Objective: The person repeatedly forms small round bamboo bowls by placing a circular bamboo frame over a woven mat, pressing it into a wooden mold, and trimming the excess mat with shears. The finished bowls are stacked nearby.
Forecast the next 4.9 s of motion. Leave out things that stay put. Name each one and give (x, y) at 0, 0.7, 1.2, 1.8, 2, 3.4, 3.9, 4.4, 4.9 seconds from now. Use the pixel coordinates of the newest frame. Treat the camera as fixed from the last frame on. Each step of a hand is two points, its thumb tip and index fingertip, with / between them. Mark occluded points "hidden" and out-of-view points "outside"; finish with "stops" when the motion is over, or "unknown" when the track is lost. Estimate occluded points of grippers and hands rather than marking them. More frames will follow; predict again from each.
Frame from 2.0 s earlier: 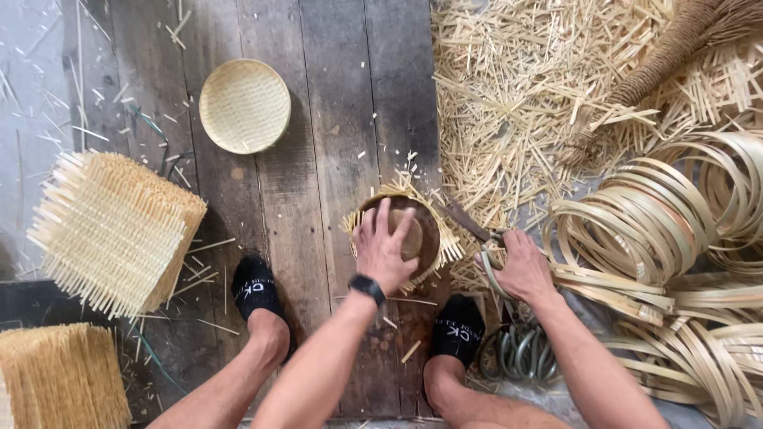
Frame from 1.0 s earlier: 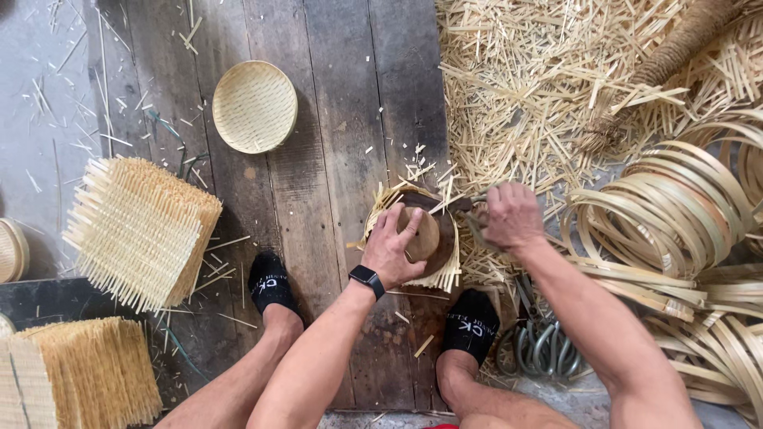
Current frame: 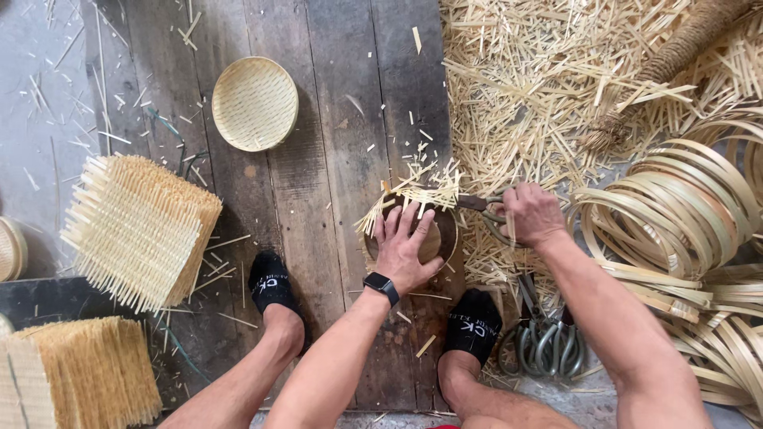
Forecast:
shears with dark olive handles: (484, 206) (481, 209) (481, 203) (473, 203) (480, 202) (494, 200) (518, 183) stops
small woven bamboo bowl: (411, 234) (408, 233) (406, 230) (412, 229) (411, 229) (414, 240) (416, 246) stops
bunch of bamboo trimmings: hidden hidden hidden hidden (429, 170) (448, 163) (435, 162) stops
left hand: (434, 261)/(429, 210) (435, 253)/(412, 206) (435, 258)/(406, 207) (429, 261)/(424, 206) (428, 262)/(426, 211) (429, 270)/(439, 224) (405, 203)/(400, 198) (422, 203)/(415, 199) (380, 233)/(375, 230)
right hand: (495, 196)/(509, 196) (493, 200)/(507, 203) (485, 209)/(511, 203) (482, 208)/(508, 197) (489, 204)/(512, 202) (508, 202)/(525, 204) (484, 218)/(509, 202) (450, 231)/(457, 232) (460, 247)/(464, 242)

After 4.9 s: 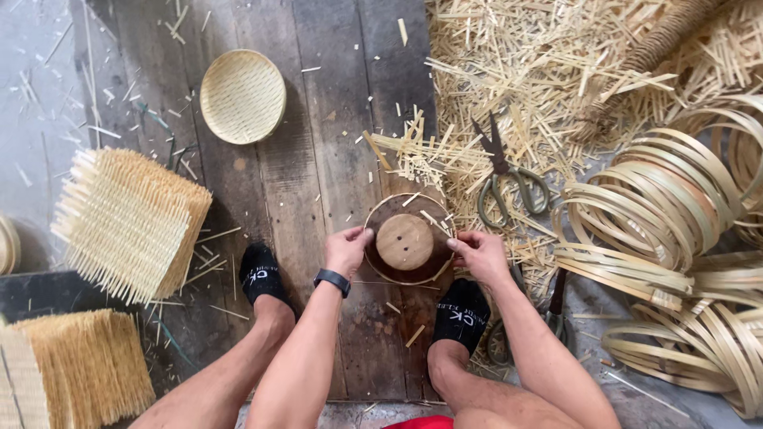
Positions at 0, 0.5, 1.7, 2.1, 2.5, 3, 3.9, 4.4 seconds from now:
round wooden mold with knob: (408, 240) (408, 231) (427, 246) (456, 246) (434, 250) (446, 259) (385, 230) (385, 230)
small woven bamboo bowl: (408, 240) (410, 233) (388, 233) (362, 225) (347, 200) (245, 86) (237, 94) (237, 94)
bunch of bamboo trimmings: (417, 153) (417, 153) (417, 153) (417, 153) (417, 153) (417, 153) (417, 153) (510, 166)
left hand: (371, 226)/(367, 223) (370, 237)/(369, 231) (340, 213)/(356, 242) (396, 229)/(380, 216) (370, 243)/(368, 225) (278, 130)/(279, 123) (343, 182)/(313, 160) (500, 181)/(462, 134)
right hand: (450, 239)/(455, 234) (448, 243)/(448, 240) (449, 239)/(433, 234) (501, 247)/(472, 238) (472, 260)/(461, 251) (506, 259)/(488, 249) (493, 207)/(521, 196) (499, 218)/(522, 207)

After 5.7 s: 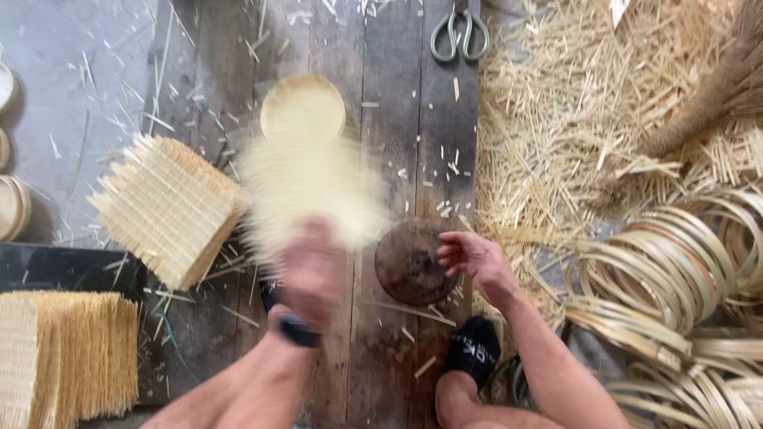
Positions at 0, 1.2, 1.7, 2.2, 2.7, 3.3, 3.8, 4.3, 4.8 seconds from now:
woven bamboo mat: (312, 197) (415, 262) stops
thin bamboo ring: hidden hidden hidden (748, 334) (511, 356) (454, 245) (443, 297) (432, 303) (424, 257)
thin bamboo ring: hidden hidden hidden (713, 329) (730, 353) stops
left hand: (326, 256)/(326, 227) (341, 246)/(306, 226) (323, 240)/(296, 223) (329, 237)/(311, 221) (486, 223)/(499, 262) (377, 215)/(395, 228) (410, 231)/(395, 252) (402, 237)/(390, 261) (381, 241)/(377, 236)
right hand: (465, 235)/(447, 239) (610, 308)/(620, 306) (633, 355)/(645, 355) outside (521, 299)/(526, 292) (545, 255)/(512, 259) (501, 255)/(503, 284) (472, 252)/(473, 284) (469, 249)/(473, 242)

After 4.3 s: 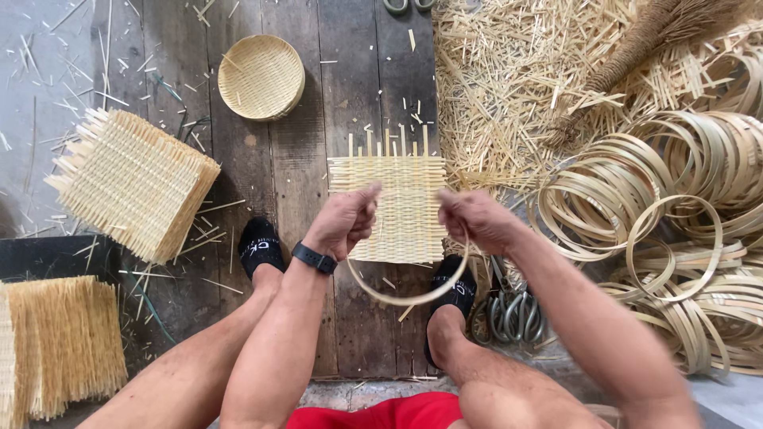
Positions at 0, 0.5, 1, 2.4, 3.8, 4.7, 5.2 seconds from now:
shears with gray-blue handles: (527, 305) (527, 305) (527, 305) (527, 305) (515, 299) (459, 221) (461, 210)
round wooden mold with knob: hidden hidden hidden hidden (383, 211) (396, 204) (400, 208)
woven bamboo mat: (389, 207) (389, 207) (389, 207) (399, 185) (397, 211) (404, 194) (404, 200)
thin bamboo ring: (408, 244) (399, 209) (390, 212) (408, 214) (385, 211) (394, 206) (398, 210)
left hand: (373, 183)/(364, 208) (355, 199)/(351, 195) (350, 202)/(343, 202) (392, 179)/(392, 171) (389, 268)/(389, 261) (424, 217)/(382, 176) (419, 232)/(398, 182)
right hand: (441, 192)/(445, 222) (440, 195)/(444, 189) (433, 201)/(437, 197) (376, 255)/(372, 211) (496, 311)/(522, 309) (451, 241)/(480, 225) (472, 219)/(485, 220)

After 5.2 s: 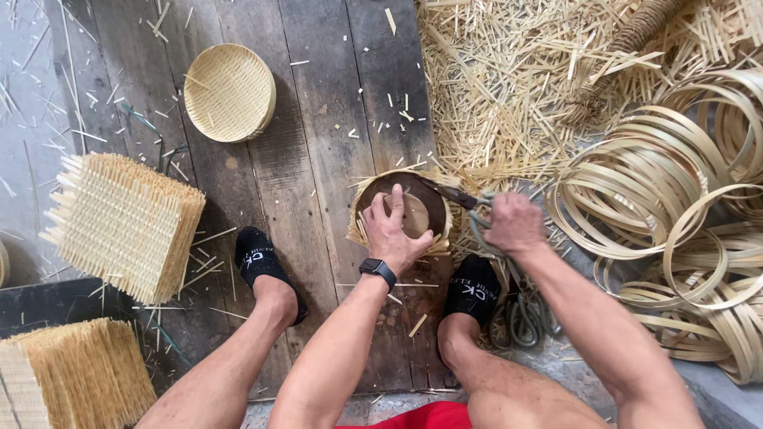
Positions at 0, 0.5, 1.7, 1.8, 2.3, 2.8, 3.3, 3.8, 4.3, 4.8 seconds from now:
shears with gray-blue handles: (472, 204) (477, 200) (474, 200) (470, 196) (462, 194) (456, 195) (456, 199) (464, 195) (470, 197) (462, 191)
left hand: (428, 234)/(398, 184) (419, 248)/(411, 190) (412, 252)/(404, 195) (411, 251)/(403, 196) (425, 229)/(372, 200) (418, 239)/(393, 195) (410, 250)/(412, 201) (421, 243)/(399, 193) (430, 243)/(393, 192) (418, 255)/(415, 197)
right hand: (486, 210)/(501, 209) (480, 201)/(498, 191) (490, 192)/(498, 195) (478, 202)/(497, 193) (474, 207)/(494, 192) (462, 203)/(488, 188) (469, 194)/(486, 189) (469, 194)/(476, 176) (485, 200)/(496, 191) (474, 205)/(496, 186)

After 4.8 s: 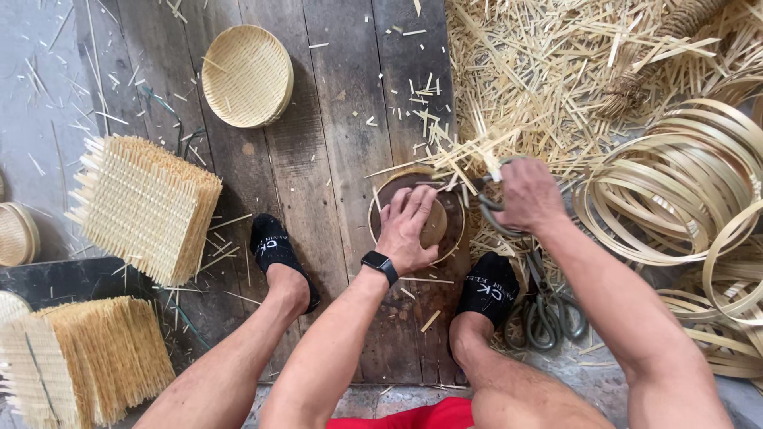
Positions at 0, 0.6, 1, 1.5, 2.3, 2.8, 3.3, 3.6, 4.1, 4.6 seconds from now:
shears with gray-blue handles: (483, 185) (477, 186) (465, 182) (539, 126) (548, 126) stops
round wooden mold with knob: (418, 219) (419, 226) (420, 229) (427, 223) (430, 235) (427, 231) (428, 216) (429, 216) (428, 217) (440, 227)
woven bamboo mat: (417, 219) (418, 226) (419, 228) (425, 222) (429, 233) (426, 231) (427, 218) (429, 217) (424, 216) (419, 211)
thin bamboo ring: (417, 219) (418, 226) (419, 228) (425, 222) (429, 233) (426, 231) (427, 218) (429, 217) (424, 216) (422, 218)
left hand: (433, 248)/(433, 189) (417, 260)/(444, 213) (411, 265)/(448, 221) (444, 253)/(437, 194) (425, 184)/(419, 183) (392, 222)/(383, 214) (402, 234)/(404, 229) (405, 236)/(406, 236) (401, 236)/(396, 218) (400, 212)/(407, 205)
right hand: (494, 199)/(519, 181) (501, 185)/(510, 179) (491, 186)/(504, 175) (526, 168)/(558, 148) (455, 204)/(462, 201) (467, 231)/(470, 227) (462, 238)/(458, 235) (460, 237)/(461, 244) (467, 228)/(477, 223) (445, 250)/(468, 207)

